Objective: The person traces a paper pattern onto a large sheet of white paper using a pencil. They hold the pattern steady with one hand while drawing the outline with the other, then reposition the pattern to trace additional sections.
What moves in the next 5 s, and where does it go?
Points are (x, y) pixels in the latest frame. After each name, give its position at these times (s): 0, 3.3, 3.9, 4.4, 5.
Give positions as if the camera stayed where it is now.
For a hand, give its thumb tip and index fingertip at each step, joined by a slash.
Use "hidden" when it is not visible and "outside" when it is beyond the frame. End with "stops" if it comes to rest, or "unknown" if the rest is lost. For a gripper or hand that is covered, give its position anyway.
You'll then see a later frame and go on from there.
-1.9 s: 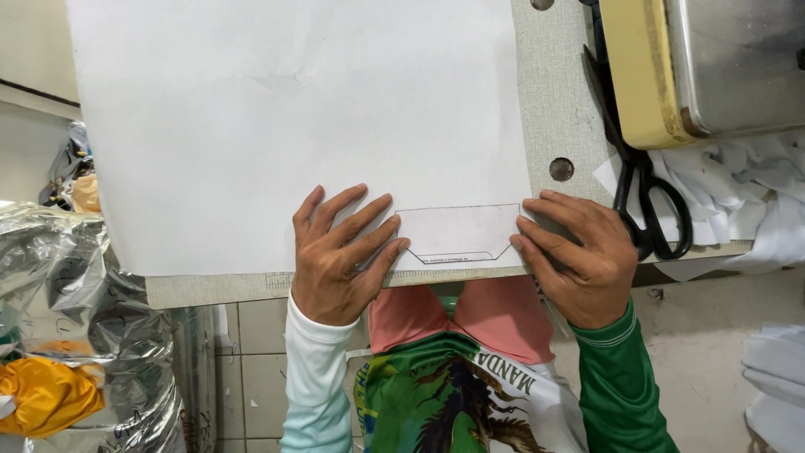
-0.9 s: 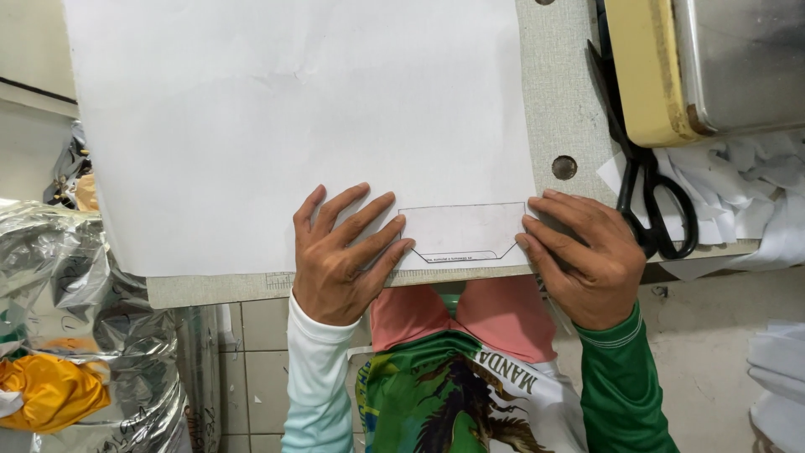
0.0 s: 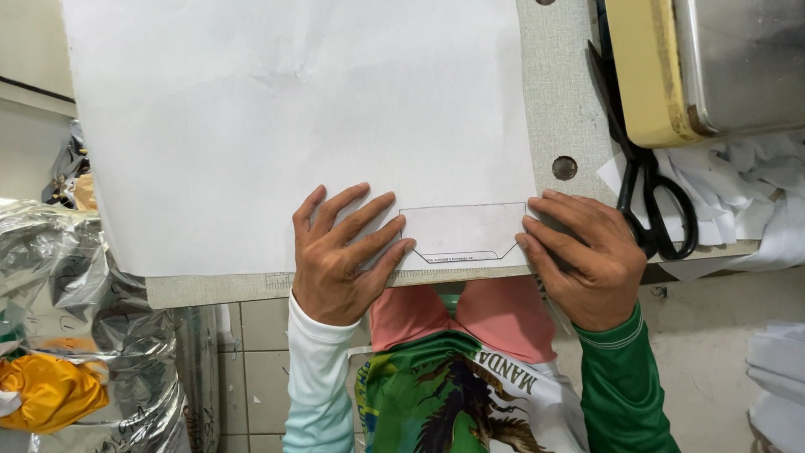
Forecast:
yellow pencil with red eraser: hidden hidden (610, 283) (595, 299) (603, 293)
left hand: (411, 242)/(403, 222) (481, 263)/(502, 236) (487, 270)/(501, 234) (480, 260)/(501, 234) (498, 261)/(519, 224)

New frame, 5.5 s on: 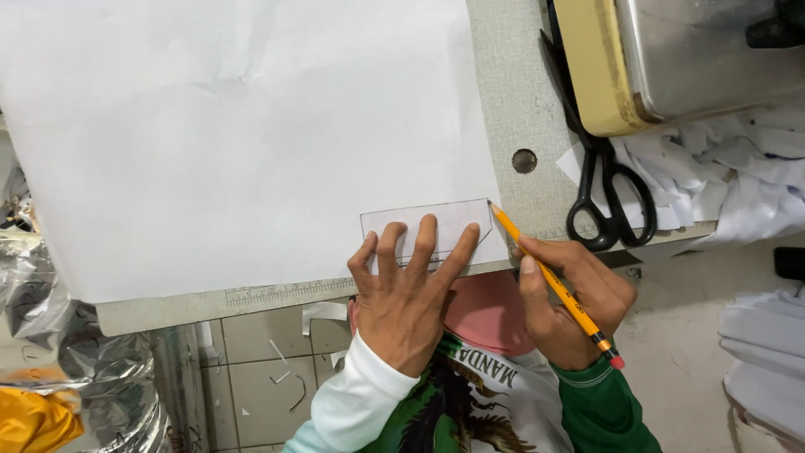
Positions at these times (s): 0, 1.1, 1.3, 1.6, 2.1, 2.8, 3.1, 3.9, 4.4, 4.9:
yellow pencil with red eraser: (555, 284) (561, 287) (553, 287) (646, 341) (471, 189) (464, 187) (562, 187) (610, 186) (481, 226) (451, 236)
left hand: (438, 265)/(474, 229) (425, 273)/(470, 230) (427, 274)/(469, 231) (423, 270)/(467, 231) (429, 276)/(471, 229) (429, 275)/(470, 230) (414, 279)/(467, 229) (416, 276)/(467, 229) (433, 298)/(463, 237) (396, 229)/(389, 183)
right hand: (534, 252)/(524, 243) (537, 254)/(528, 241) (527, 253)/(520, 240) (593, 283)/(583, 275) (429, 191)/(420, 188) (419, 191)/(419, 191) (504, 184)/(502, 184) (561, 174)/(553, 174) (456, 217)/(448, 209) (437, 229)/(419, 221)

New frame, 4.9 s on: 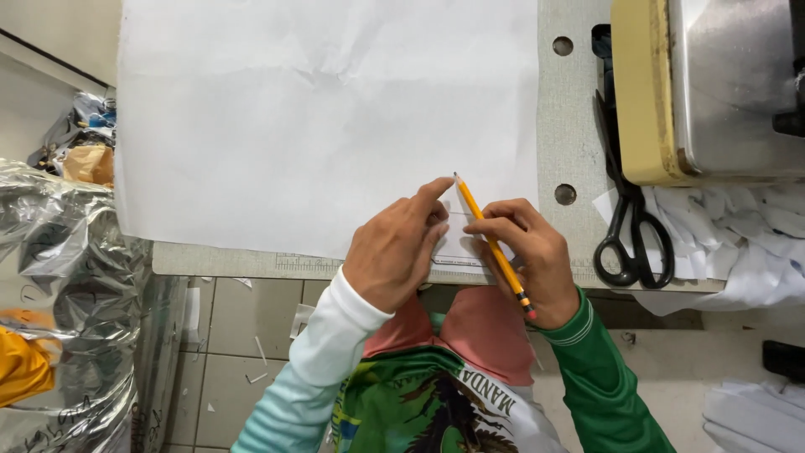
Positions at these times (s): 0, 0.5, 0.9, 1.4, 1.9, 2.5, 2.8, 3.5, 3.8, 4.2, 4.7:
yellow pencil with red eraser: (493, 244) (477, 262) (476, 264) (425, 275) (345, 260) (365, 285) (371, 283) (381, 293) (385, 308) (386, 315) (387, 320)
left hand: (446, 228)/(450, 186) (452, 230)/(471, 213) (446, 230)/(456, 224) (439, 227)/(429, 231) (358, 209)/(357, 212) (399, 242)/(403, 228) (403, 240)/(406, 226) (405, 244)/(406, 229) (406, 256)/(406, 244) (406, 263)/(407, 250) (407, 268)/(408, 254)
right hand: (480, 236)/(468, 225) (478, 242)/(472, 249) (478, 244)/(471, 248) (480, 246)/(458, 250) (477, 245)/(429, 239) stops

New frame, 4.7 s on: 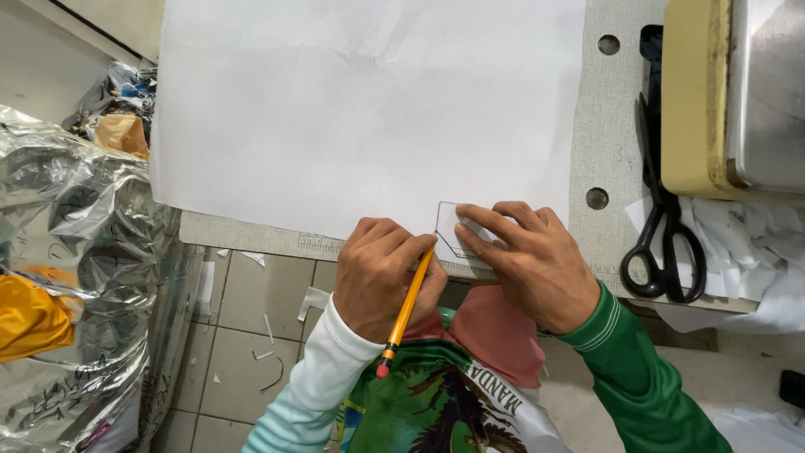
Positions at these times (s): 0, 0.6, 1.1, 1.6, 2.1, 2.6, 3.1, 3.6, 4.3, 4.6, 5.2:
yellow pencil with red eraser: (410, 305) (439, 321) (468, 339) (398, 301) (428, 286) (436, 290) (460, 293) (458, 290) (394, 278) (386, 274) (353, 265)
left hand: (435, 254)/(436, 241) (451, 269)/(451, 256) (471, 287)/(469, 276) (457, 277)/(465, 265) (484, 276)/(495, 262) (493, 279)/(504, 266) (512, 286)/(520, 275) (506, 282)/(515, 275) (453, 272)/(459, 267) (447, 269)/(452, 263) (421, 252)/(429, 240)
right hand: (502, 242)/(459, 233) (502, 240)/(461, 233) (499, 243)/(458, 232) (507, 236)/(460, 236) (500, 240)/(465, 235) (515, 250)/(477, 245) (515, 249)/(485, 250) (514, 249)/(482, 248) stops

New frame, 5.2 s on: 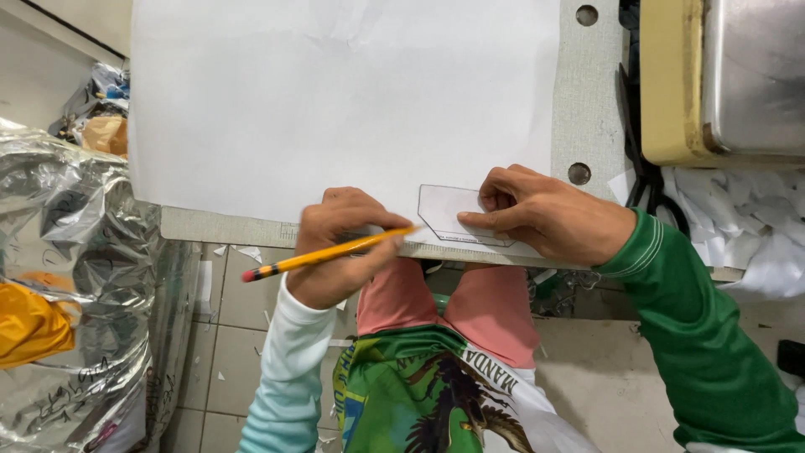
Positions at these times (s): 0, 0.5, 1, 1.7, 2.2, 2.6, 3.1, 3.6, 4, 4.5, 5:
small paper pattern piece: (475, 215) (511, 155) (497, 149) (471, 192) (499, 201) (481, 207) (474, 213) (478, 217) stops
yellow pencil with red eraser: (332, 252) (353, 214) (371, 211) (427, 214) (462, 220) (459, 244) (531, 243) (557, 241) (558, 244) stops
left hand: (401, 236)/(408, 224) (407, 188)/(410, 163) (416, 193)/(405, 140) (462, 199)/(468, 147) (483, 218)/(492, 159) (482, 209)/(470, 134) (443, 203)/(449, 186) (449, 213)/(447, 194) (449, 212)/(447, 204) stops
right hand: (499, 229)/(462, 229) (495, 177)/(504, 150) (522, 145)/(521, 135) (511, 217)/(479, 218) (464, 231)/(457, 220) (459, 249)/(459, 239) (506, 235)/(522, 206) (529, 227)/(533, 205) stops

